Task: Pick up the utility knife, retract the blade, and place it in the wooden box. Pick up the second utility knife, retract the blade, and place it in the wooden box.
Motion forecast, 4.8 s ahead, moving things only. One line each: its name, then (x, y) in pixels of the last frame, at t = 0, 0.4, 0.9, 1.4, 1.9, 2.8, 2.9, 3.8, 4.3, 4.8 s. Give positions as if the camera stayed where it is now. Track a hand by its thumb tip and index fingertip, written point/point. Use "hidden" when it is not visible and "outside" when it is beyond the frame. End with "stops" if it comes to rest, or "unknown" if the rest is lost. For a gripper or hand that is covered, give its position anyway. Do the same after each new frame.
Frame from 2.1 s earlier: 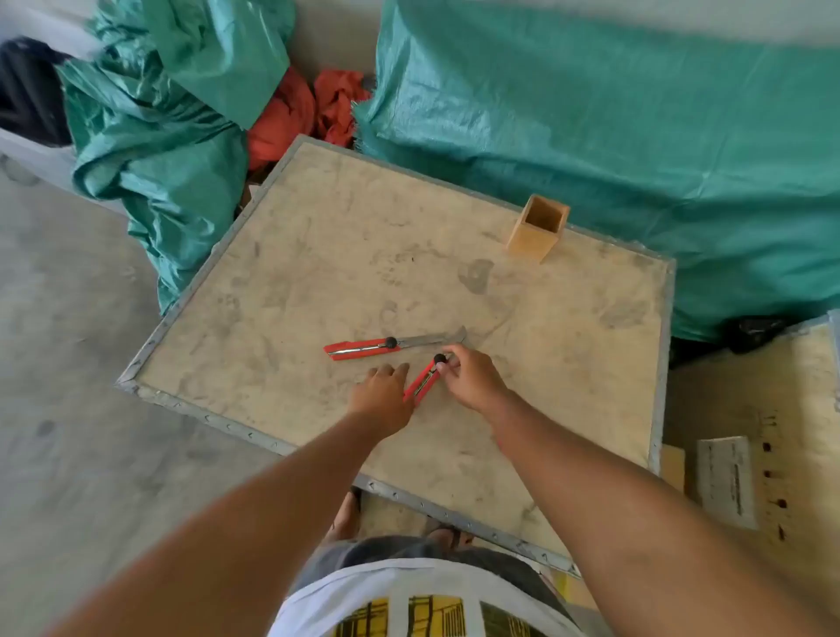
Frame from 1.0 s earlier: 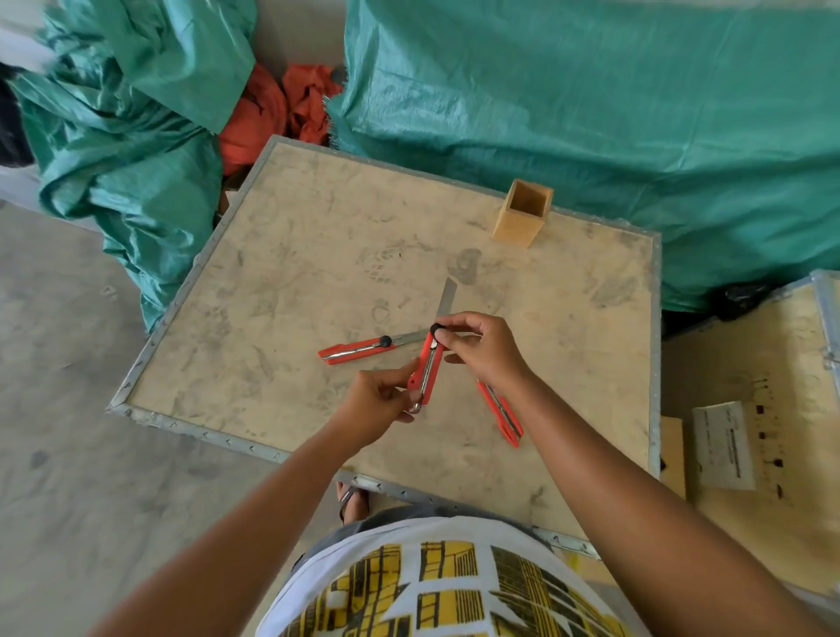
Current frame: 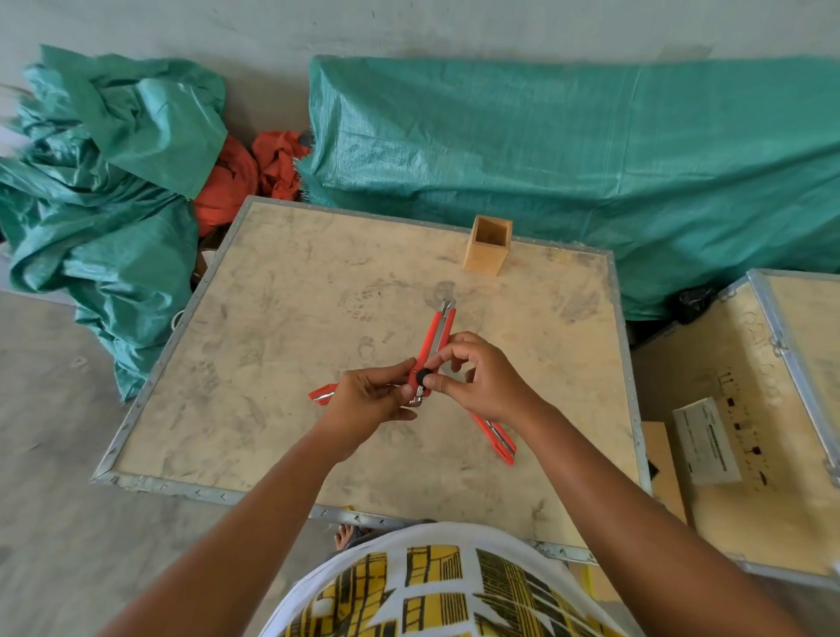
red utility knife: (433, 349) (436, 343) (460, 323) (517, 223) (505, 215) (498, 232) stops
red utility knife: (325, 393) (325, 393) (325, 393) (325, 393) (325, 393) (325, 393) (325, 393) (325, 345) (349, 316) (464, 322)
left hand: (412, 391)/(418, 364) (419, 385)/(425, 358) (439, 364)/(443, 336) (493, 245)/(499, 226) (489, 247)/(478, 210) (430, 289)/(422, 269) (405, 308)/(398, 289) (344, 392)/(357, 383) (370, 381)/(385, 343) (436, 373)/(447, 334)
right hand: (424, 381)/(426, 366) (427, 374)/(424, 354) (457, 333)/(453, 318) (520, 230)/(517, 214) (511, 218)/(506, 207) (458, 293)/(456, 277) (434, 316)/(431, 301) (374, 387)/(376, 376) (406, 340)/(404, 327) (457, 336)/(453, 319)

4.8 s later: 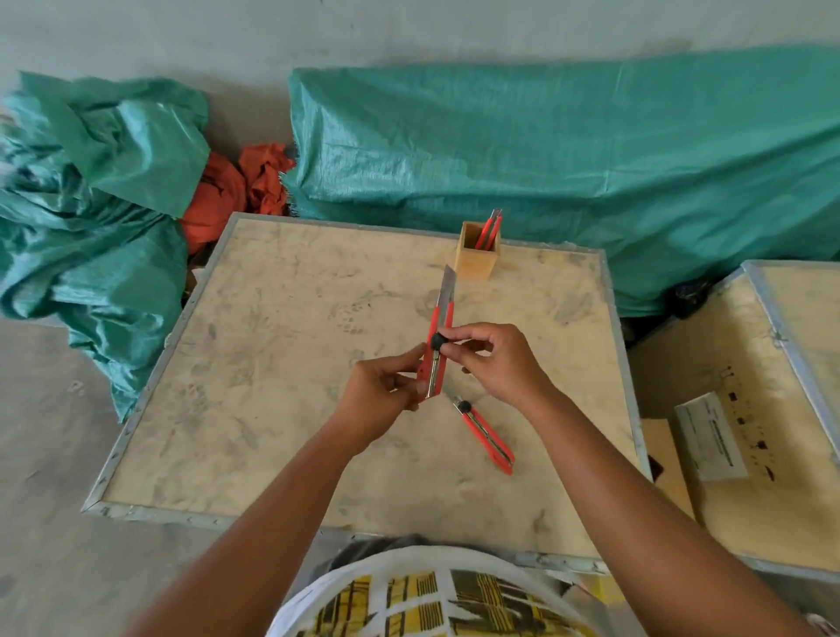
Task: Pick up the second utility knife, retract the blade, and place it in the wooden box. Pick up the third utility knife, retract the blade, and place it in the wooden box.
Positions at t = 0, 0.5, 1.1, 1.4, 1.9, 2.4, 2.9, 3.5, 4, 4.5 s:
red utility knife: (437, 347) (446, 316) (426, 305) (433, 310) (480, 262) (501, 204) (478, 222) stops
left hand: (424, 389)/(433, 349) (437, 364)/(441, 326) (403, 348)/(413, 315) (405, 353)/(417, 323) (456, 298)/(468, 269) (484, 237)/(468, 209) (466, 251)/(464, 226) (468, 264)/(456, 244) (467, 429)/(447, 410) (475, 452)/(483, 428)
right hand: (444, 350)/(439, 332) (446, 359)/(437, 336) (411, 347)/(409, 319) (412, 348)/(420, 328) (480, 274)/(477, 252) (505, 213)/(502, 198) (487, 229)/(480, 218) (494, 269)/(490, 258) (482, 395)/(467, 389) (478, 413)/(469, 402)

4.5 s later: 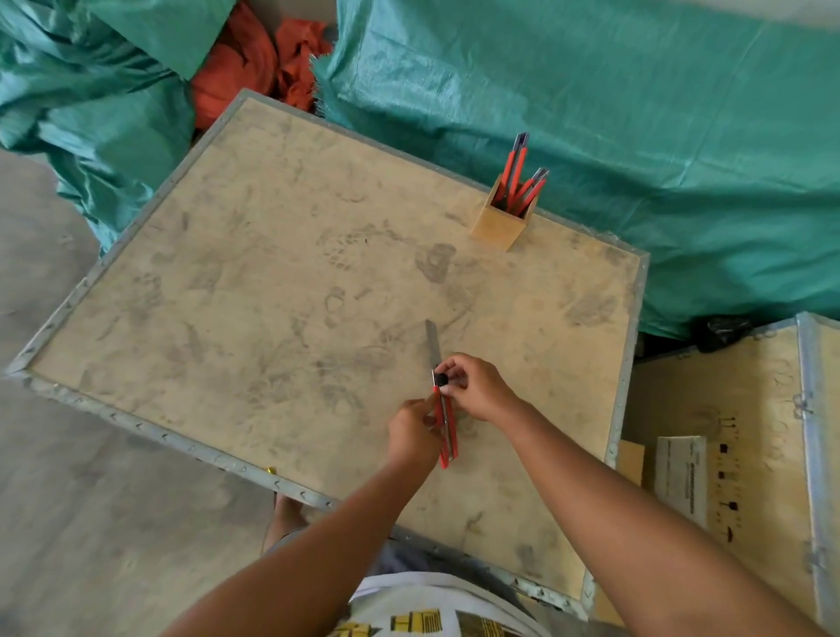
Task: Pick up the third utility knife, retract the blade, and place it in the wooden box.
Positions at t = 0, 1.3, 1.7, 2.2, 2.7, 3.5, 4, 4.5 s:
red utility knife: (445, 416) (418, 330) (415, 323) (423, 308) (438, 301) (551, 172) (534, 181) (536, 178)
left hand: (429, 433)/(446, 410) (390, 355)/(403, 335) (389, 346)/(409, 325) (391, 344)/(413, 312) (408, 343)/(427, 311) (498, 198)/(523, 166) (506, 209)/(507, 175) (514, 202)/(519, 171)
right hand: (447, 393)/(440, 379) (412, 355)/(408, 334) (405, 359)/(401, 333) (405, 349)/(412, 322) (406, 340)/(428, 327) (550, 189)/(555, 166) (534, 198)/(533, 181) (543, 196)/(548, 177)

